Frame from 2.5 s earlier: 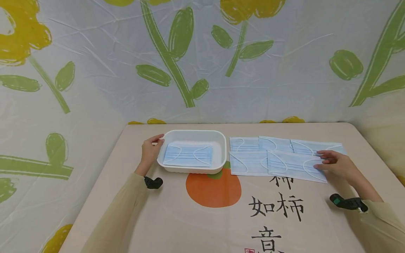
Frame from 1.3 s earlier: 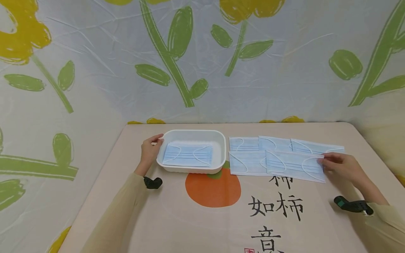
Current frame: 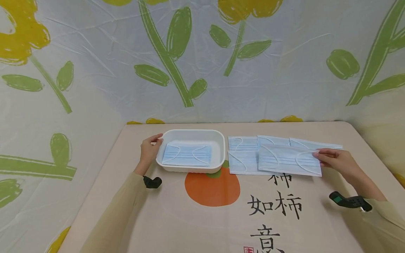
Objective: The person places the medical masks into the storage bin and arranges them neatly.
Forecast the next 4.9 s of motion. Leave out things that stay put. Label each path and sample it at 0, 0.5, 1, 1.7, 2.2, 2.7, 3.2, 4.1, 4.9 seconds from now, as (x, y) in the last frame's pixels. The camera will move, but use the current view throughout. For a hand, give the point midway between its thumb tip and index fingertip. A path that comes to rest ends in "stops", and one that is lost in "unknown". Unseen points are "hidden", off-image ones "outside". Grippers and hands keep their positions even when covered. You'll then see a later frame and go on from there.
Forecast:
light blue medical mask: (289, 160) (283, 158) (271, 156) (261, 150) (251, 147) (238, 148) (228, 146) (207, 145) (193, 145)
right hand: (322, 154) (316, 151) (303, 148) (291, 141) (280, 138) (268, 138) (257, 137) (236, 135) (222, 135)

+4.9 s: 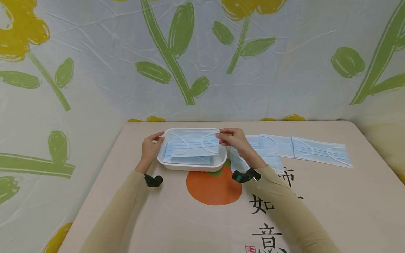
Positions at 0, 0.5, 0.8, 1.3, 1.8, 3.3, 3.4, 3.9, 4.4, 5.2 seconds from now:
light blue medical mask: (195, 144) (189, 146) (187, 148) (187, 149) (186, 149) (187, 151) stops
right hand: (224, 134) (219, 136) (217, 136) (214, 137) (213, 137) (214, 143) (214, 143) (213, 141) (213, 139) (225, 143)

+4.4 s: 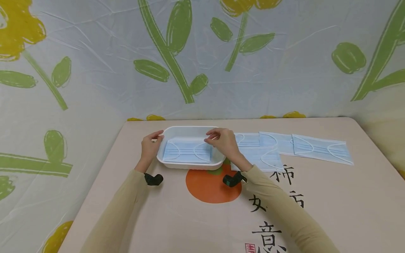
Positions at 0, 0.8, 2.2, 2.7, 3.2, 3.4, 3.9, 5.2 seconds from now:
right hand: (212, 138) (225, 141) (263, 152) (282, 155) (299, 155) (305, 154) (321, 149) (344, 141)

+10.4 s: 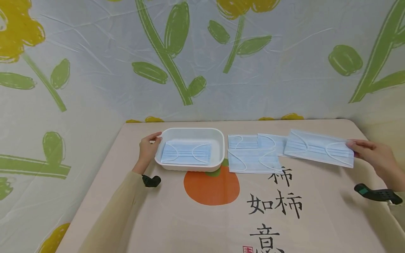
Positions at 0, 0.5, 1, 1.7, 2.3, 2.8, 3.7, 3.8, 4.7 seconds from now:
light blue medical mask: hidden hidden (296, 150) (275, 148) (259, 146) (251, 143) (228, 143) (225, 144) (204, 147)

